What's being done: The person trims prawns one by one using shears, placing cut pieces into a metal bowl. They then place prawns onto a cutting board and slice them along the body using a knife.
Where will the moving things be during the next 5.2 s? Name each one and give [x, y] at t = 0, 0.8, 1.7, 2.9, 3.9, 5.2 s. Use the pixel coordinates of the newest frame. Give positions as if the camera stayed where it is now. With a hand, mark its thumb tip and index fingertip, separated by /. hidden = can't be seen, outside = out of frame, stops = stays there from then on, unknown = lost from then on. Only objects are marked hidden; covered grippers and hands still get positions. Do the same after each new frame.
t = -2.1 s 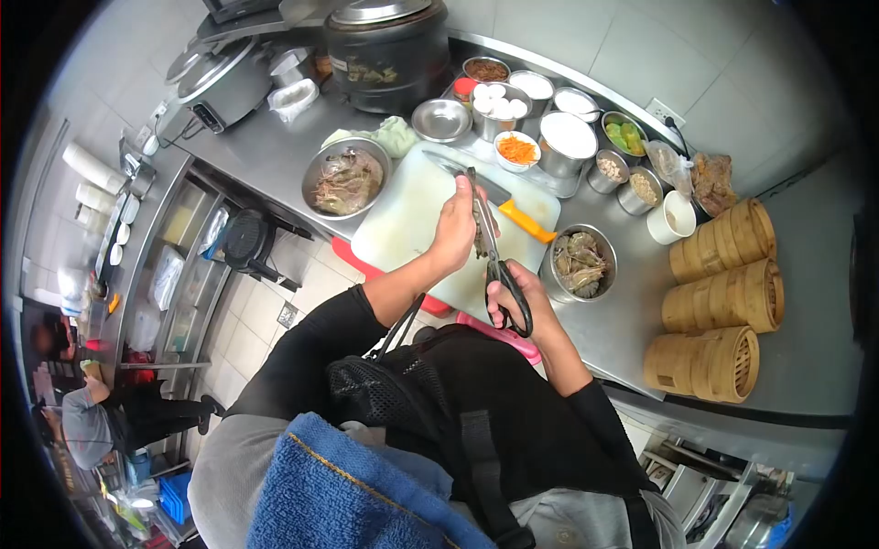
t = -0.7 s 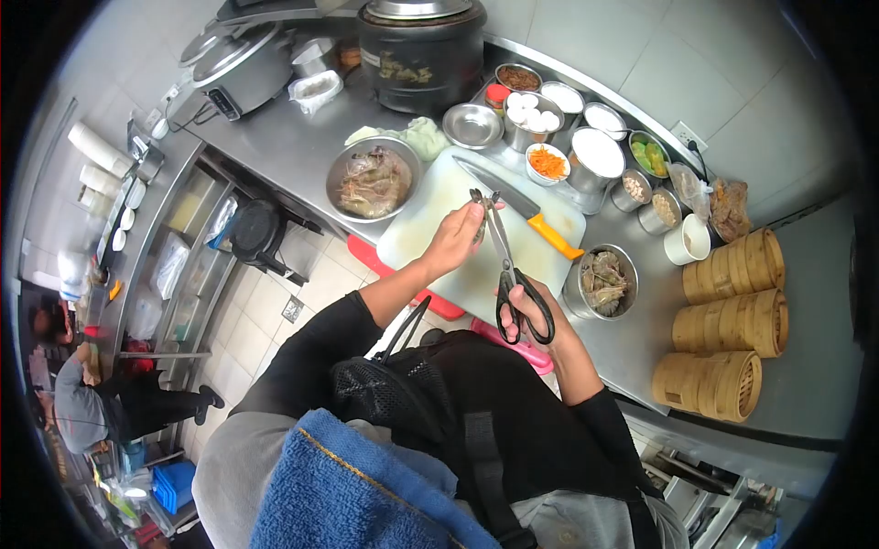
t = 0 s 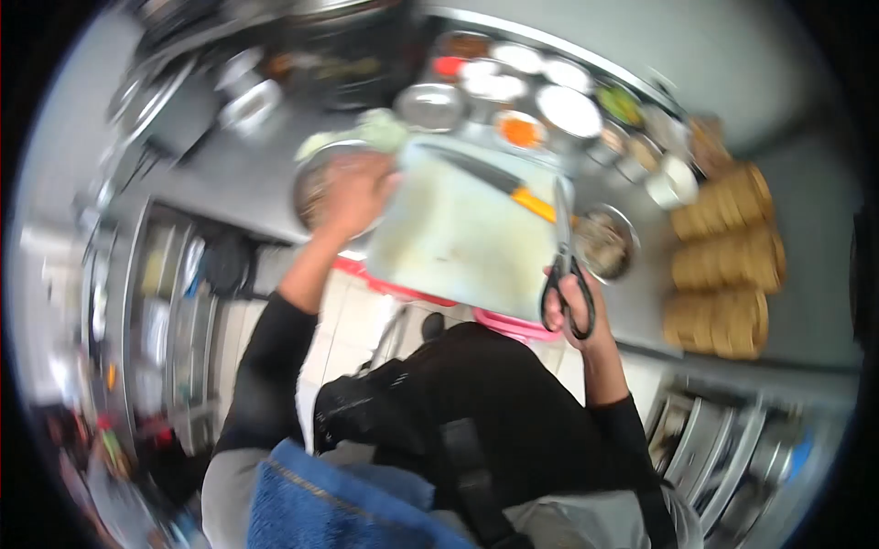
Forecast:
black-handled kitchen shears: [566, 261] [675, 326] [617, 285] [528, 318] stops
raw grey prawn: hidden hidden [475, 245] [451, 236] [488, 264] [487, 256]
left hand: [393, 174]/[391, 163] [607, 266]/[612, 264] [473, 196]/[485, 202] [410, 192]/[435, 193] [450, 210]/[467, 219] [464, 237]/[493, 247]
right hand: [563, 274]/[550, 274] [665, 330]/[662, 321] [621, 290]/[613, 282] [534, 338]/[531, 326] [535, 340]/[537, 319] [530, 337]/[535, 331]

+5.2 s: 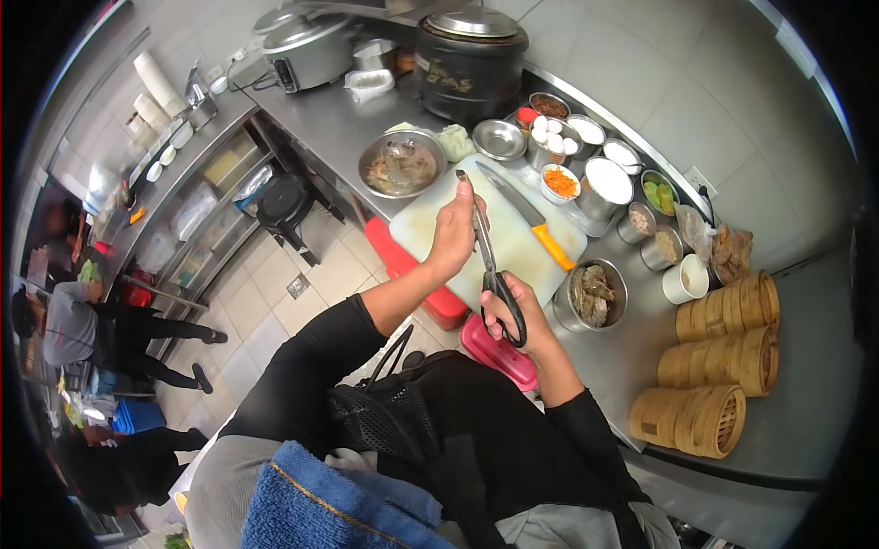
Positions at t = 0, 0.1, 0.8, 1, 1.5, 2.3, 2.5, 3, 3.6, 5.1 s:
black-handled kitchen shears: [492, 274] [495, 274] [506, 272] [511, 273] [503, 274] [626, 353] [656, 389] [649, 383] [593, 325] [520, 280]
raw grey prawn: [475, 214] [475, 217] [489, 212] [495, 218] [488, 217] hidden hidden hidden hidden hidden
raw grey prawn: hidden hidden hidden hidden hidden hidden hidden [612, 265] [481, 242] [497, 206]
left hand: [462, 186]/[484, 216] [459, 184]/[487, 213] [482, 194]/[510, 205] [489, 198]/[514, 201] [480, 206]/[504, 207] [529, 198]/[534, 185] [595, 281]/[595, 280] [597, 272]/[596, 254] [470, 251]/[467, 231] [493, 161]/[506, 183]
right hand: [482, 291]/[491, 297] [484, 291]/[492, 298] [494, 286]/[499, 295] [504, 286]/[499, 293] [507, 283]/[486, 295] [620, 355]/[606, 358] [646, 389]/[637, 391] [637, 386]/[632, 390] [572, 340]/[577, 339] [515, 293]/[514, 300]

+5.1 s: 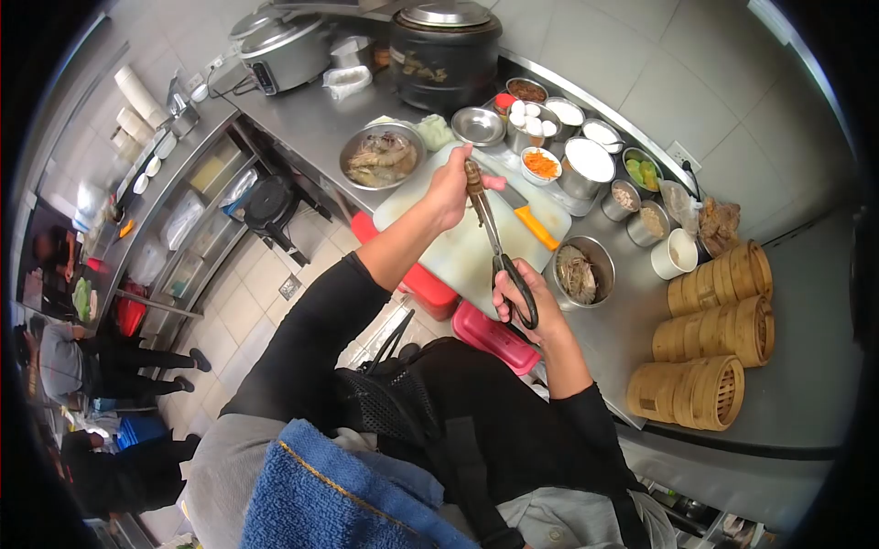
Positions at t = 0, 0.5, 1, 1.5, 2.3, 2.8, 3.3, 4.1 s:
black-handled kitchen shears: [501, 258] [505, 253] [501, 260] [499, 259] [491, 255] [492, 258] [502, 259] [545, 291]
raw grey prawn: [475, 188] [484, 200] [483, 205] [481, 212] [475, 206] [472, 190] [487, 202] hidden
left hand: [469, 144]/[483, 165] [476, 149]/[490, 172] [469, 154]/[488, 177] [465, 163]/[487, 196] [458, 169]/[485, 199] [462, 177]/[488, 181] [483, 192]/[502, 195] [417, 122]/[406, 112]
right hand: [497, 271]/[497, 278] [496, 267]/[504, 274] [487, 273]/[498, 278] [486, 273]/[499, 279] [478, 269]/[488, 278] [480, 273]/[489, 280] [491, 266]/[493, 278] [540, 301]/[531, 308]

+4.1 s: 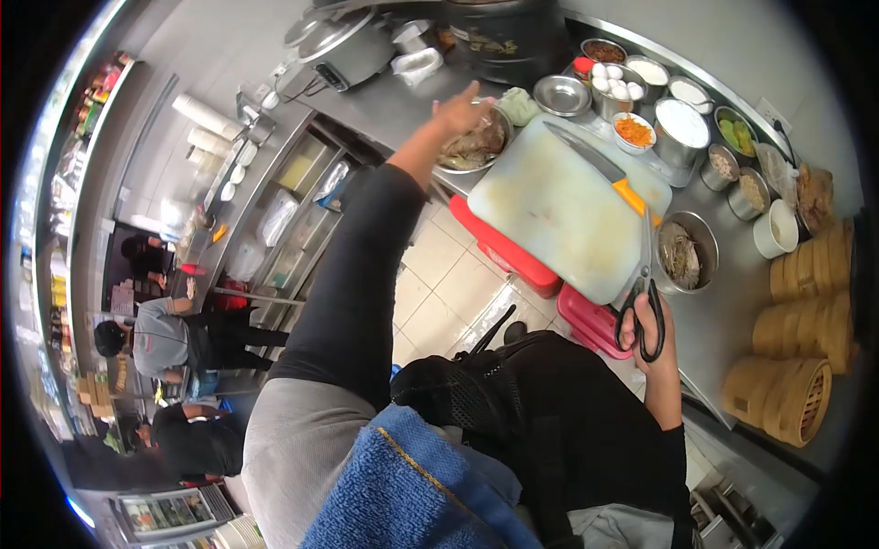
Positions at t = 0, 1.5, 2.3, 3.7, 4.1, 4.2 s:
black-handled kitchen shears: [646, 280] [683, 295] [602, 264] stops
raw grey prawn: hidden [565, 209] [576, 180] [579, 197] stops
left hand: [494, 100]/[481, 90] [557, 213]/[543, 191] [569, 139]/[581, 167] [563, 151]/[584, 179] [561, 159]/[586, 189] [561, 161]/[586, 190]
right hand: [640, 292]/[631, 298] [662, 304]/[674, 308] [607, 273]/[597, 288] [586, 272]/[598, 275] [586, 278]/[598, 282] [583, 283]/[597, 285]

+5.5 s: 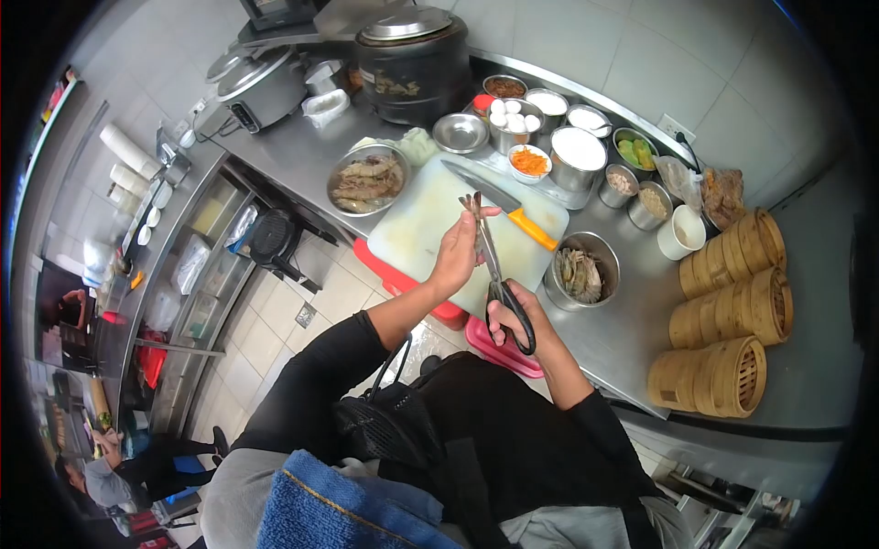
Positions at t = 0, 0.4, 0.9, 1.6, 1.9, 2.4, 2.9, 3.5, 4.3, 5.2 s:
black-handled kitchen shears: [497, 284] [497, 283] [490, 280] [484, 279] [489, 269] [552, 301] [645, 352] [647, 348] [566, 304] [498, 279]
raw grey prawn: hidden hidden hidden hidden hidden hidden hidden hidden [492, 215] [470, 221]
left hand: [469, 211]/[498, 210] [472, 218]/[498, 218] [468, 216]/[493, 212] [461, 214]/[481, 210] [468, 225]/[489, 226] [387, 133]/[390, 122] [586, 273]/[585, 269] [592, 291]/[596, 289] [494, 181]/[500, 194] [463, 174]/[473, 196]
right hand: [487, 302]/[493, 302] [483, 300]/[495, 306] [484, 293]/[486, 300] [475, 291]/[479, 301] [478, 278]/[485, 290] [549, 311]/[539, 316] [631, 356]/[626, 357] [633, 351]/[635, 356] [548, 316]/[556, 317] [498, 288]/[492, 299]

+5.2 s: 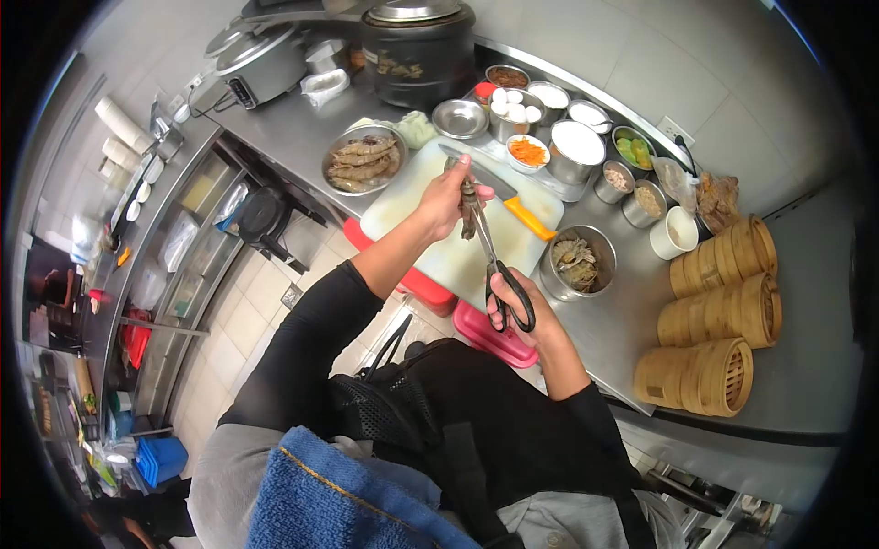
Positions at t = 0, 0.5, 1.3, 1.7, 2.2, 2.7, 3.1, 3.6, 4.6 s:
black-handled kitchen shears: [494, 264] [496, 254] [493, 254] [488, 256] [491, 258] [496, 255] [496, 252] [542, 282] [641, 355]
raw grey prawn: [468, 205] [479, 225] [476, 213] [471, 214] [476, 204] [479, 202] [483, 204] hidden hidden
left hand: [465, 157]/[472, 181] [477, 165]/[484, 191] [458, 161]/[480, 189] [453, 167]/[476, 194] [461, 175]/[485, 206] [471, 187]/[498, 193] [478, 198]/[501, 196] [411, 138]/[406, 144] [569, 285]/[582, 280]
right hand: [494, 272]/[487, 284] [489, 266]/[496, 270] [479, 271]/[491, 272] [475, 274]/[486, 276] [478, 274]/[488, 280] [484, 268]/[487, 275] [489, 262]/[489, 272] [534, 294]/[531, 298] [628, 363]/[628, 365]

